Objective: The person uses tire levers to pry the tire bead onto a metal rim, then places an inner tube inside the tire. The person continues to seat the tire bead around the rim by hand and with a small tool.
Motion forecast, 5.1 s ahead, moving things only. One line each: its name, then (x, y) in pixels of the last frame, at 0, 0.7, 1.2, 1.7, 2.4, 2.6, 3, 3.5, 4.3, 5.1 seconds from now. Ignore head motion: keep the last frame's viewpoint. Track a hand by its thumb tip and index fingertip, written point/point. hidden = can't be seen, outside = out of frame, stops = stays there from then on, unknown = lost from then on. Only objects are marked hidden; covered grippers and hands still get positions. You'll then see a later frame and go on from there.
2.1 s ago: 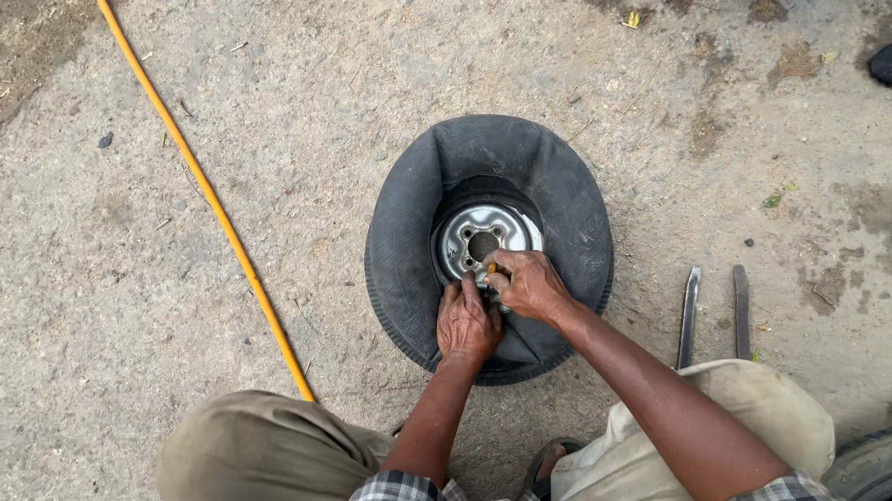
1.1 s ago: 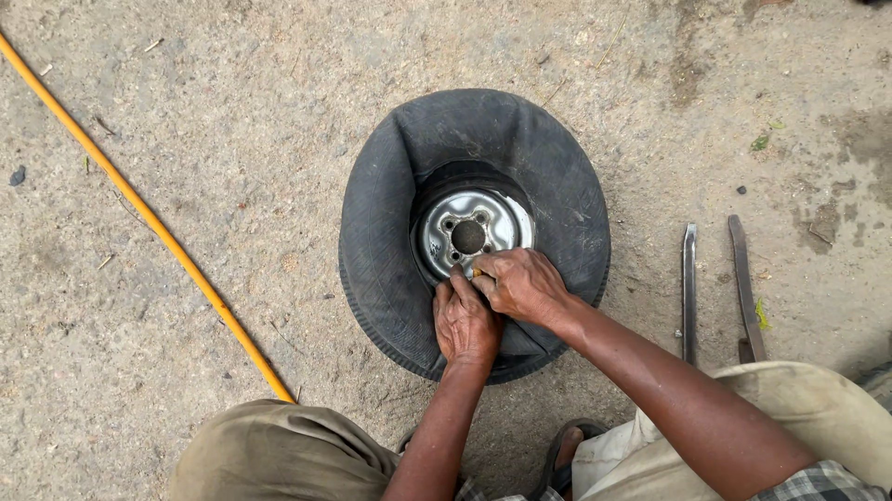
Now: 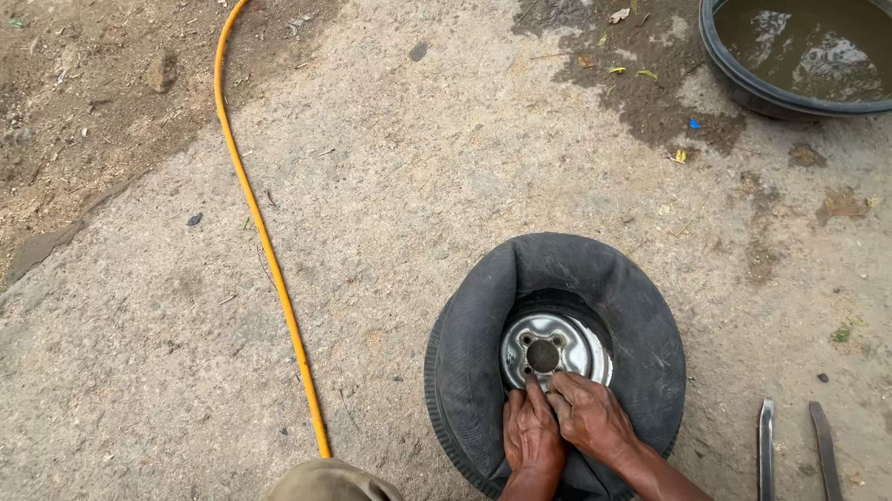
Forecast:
left hand: (557, 406)/(528, 367) (549, 379)/(524, 356) (553, 399)/(530, 371) (554, 390)/(540, 377) (553, 397)/(531, 371) (551, 398)/(533, 374) (550, 402)/(532, 376) stops
right hand: (555, 395)/(552, 388) (541, 398)/(533, 380) (559, 398)/(545, 390) (558, 393)/(549, 376) (558, 395)/(553, 373) (557, 394)/(547, 371) stops

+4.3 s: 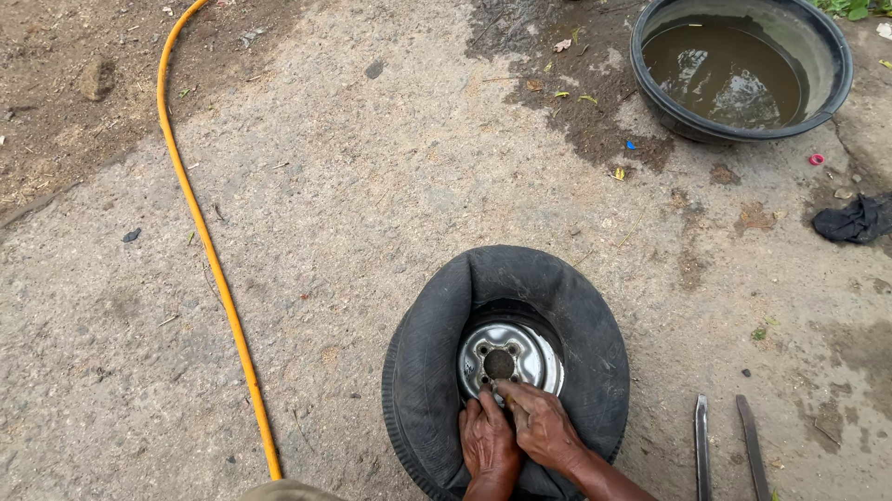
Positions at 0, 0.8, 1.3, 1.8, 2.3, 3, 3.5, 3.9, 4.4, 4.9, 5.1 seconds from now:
small orange-handled valve tool: hidden hidden hidden hidden hidden (515, 402) (519, 394) (538, 377) (650, 325) (657, 405) (660, 436)
left hand: (511, 414)/(485, 385) (512, 413)/(486, 386) (514, 414)/(487, 387) (515, 416)/(485, 387) (516, 415)/(486, 386) (512, 419)/(487, 387) (507, 430)/(492, 403) (496, 425)/(491, 407) (431, 345)/(403, 322) (434, 345)/(387, 329) (441, 349)/(396, 325)
right hand: (512, 407)/(499, 383) (512, 409)/(499, 379) (510, 408)/(498, 378) (514, 411)/(500, 382) (514, 412)/(500, 378) (517, 414)/(506, 363) (521, 405)/(510, 360) (533, 385)/(532, 345) (638, 333)/(634, 312) (659, 407)/(661, 391) (637, 359)/(648, 339)

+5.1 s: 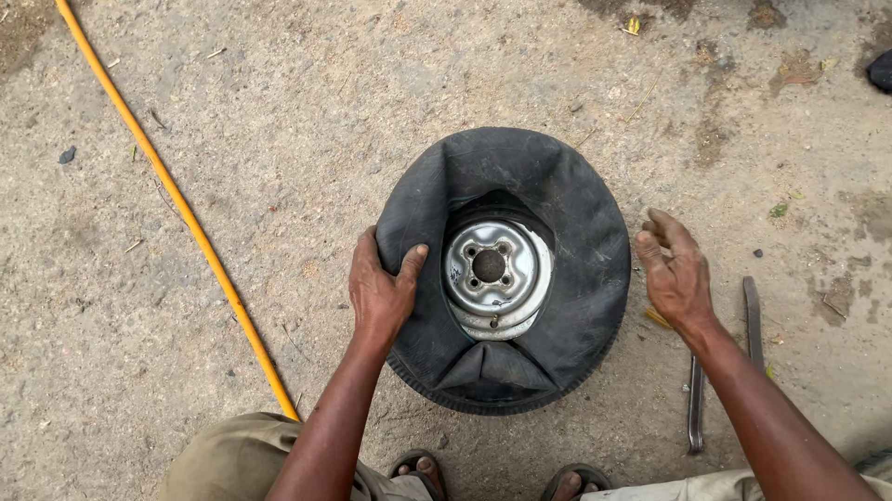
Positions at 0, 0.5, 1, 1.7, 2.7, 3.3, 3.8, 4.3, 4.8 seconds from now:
black rubber inner tube: (502, 259) (496, 264) (504, 292) (504, 304) (498, 274) (502, 271) (503, 258) (523, 253) (527, 244)
left hand: (424, 250)/(374, 228) (460, 255)/(432, 211) (458, 270)/(440, 232) (458, 288)/(445, 259) (457, 254)/(439, 209) (478, 309)/(450, 267) (408, 295)/(385, 292) (502, 254)/(487, 267) (366, 303)/(401, 308)
right hand: (641, 244)/(655, 222) (550, 265)/(577, 206) (558, 280)/(584, 241) (555, 295)/(577, 259) (550, 260)/(571, 212) (514, 355)/(530, 305) (473, 386)/(469, 333) (486, 339)/(452, 319) (485, 315)/(464, 291)

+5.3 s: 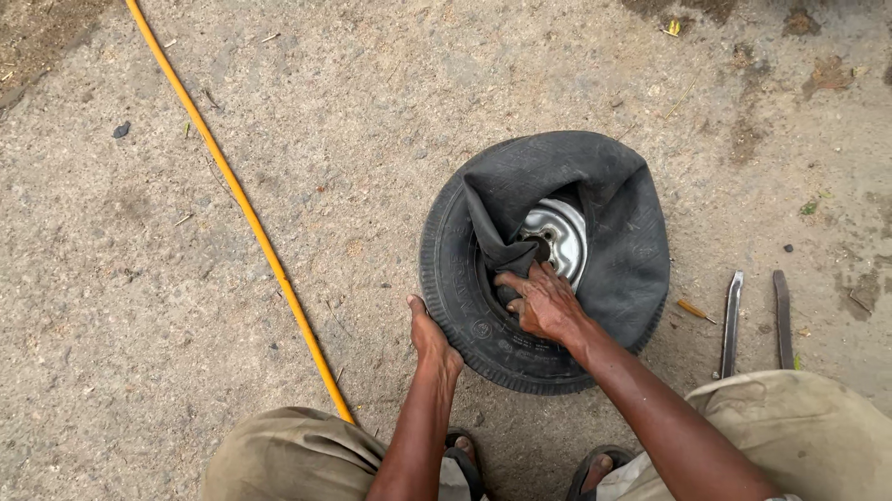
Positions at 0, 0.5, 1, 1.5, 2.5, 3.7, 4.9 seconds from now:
black rubber inner tube: (569, 234) (564, 235) (571, 221) (573, 215) (576, 211) (579, 208) (561, 208)
left hand: (409, 297)/(445, 288) (433, 337)/(464, 325) (441, 338)/(471, 319) (446, 332)/(479, 316) (441, 324)/(475, 309) (444, 323)/(479, 313) (432, 329)/(462, 307)
right hand: (510, 305)/(495, 281) (540, 336)/(532, 292) (543, 302)/(531, 290) (518, 290)/(520, 282) (519, 283)/(524, 278) (529, 285)/(531, 291) (527, 301)/(522, 287)

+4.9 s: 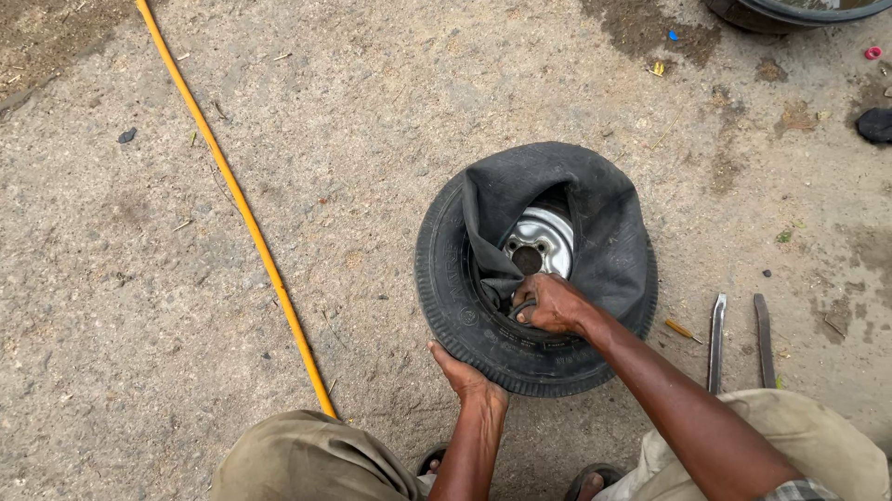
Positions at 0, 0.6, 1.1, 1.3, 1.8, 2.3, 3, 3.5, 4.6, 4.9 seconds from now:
left hand: (427, 343)/(456, 323) (428, 342)/(459, 325) (428, 339)/(460, 324) (432, 338)/(460, 331) (429, 337)/(456, 327) (430, 341)/(459, 329) (427, 342)/(457, 328) (428, 341)/(455, 332) (429, 355)/(456, 344) (420, 360)/(444, 342)
right hand: (521, 319)/(516, 305) (526, 317)/(512, 308) (534, 315)/(516, 310) (524, 317)/(512, 314) (535, 316)/(522, 290) (543, 322)/(525, 321) (537, 314)/(522, 302) (532, 319)/(524, 310) unknown

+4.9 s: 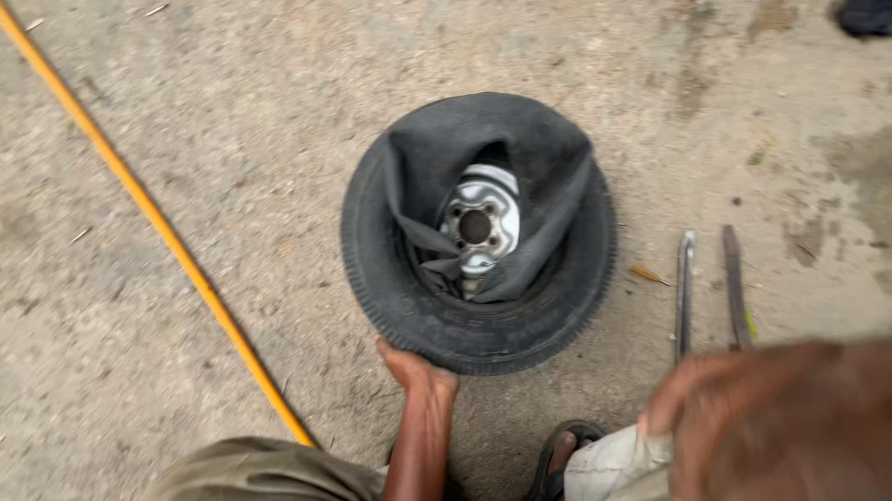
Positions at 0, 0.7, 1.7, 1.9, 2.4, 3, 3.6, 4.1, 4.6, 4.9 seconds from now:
black rubber inner tube: (488, 192) (488, 192) (505, 181) (500, 181) (498, 195) (501, 191) (502, 194) (505, 189) (507, 188) (510, 196)
small black tire on a silver rim: (478, 237) (434, 240) (495, 235) stops
left hand: (376, 341)/(404, 315) (374, 317)/(403, 307) (370, 296)/(403, 274) (369, 298)/(399, 279) (370, 302)/(407, 283) (371, 305)/(407, 285) (370, 305)/(401, 298) (372, 304)/(403, 294) (372, 303)/(403, 290) (349, 269)/(379, 278)
right hand: outside (711, 451)/(711, 460) (455, 261)/(483, 253) (454, 263)/(473, 245) (448, 263)/(471, 262) (448, 257)/(473, 252) (456, 266)/(479, 258) (457, 257)/(473, 253) (438, 241)/(465, 250) (460, 236)/(476, 247)

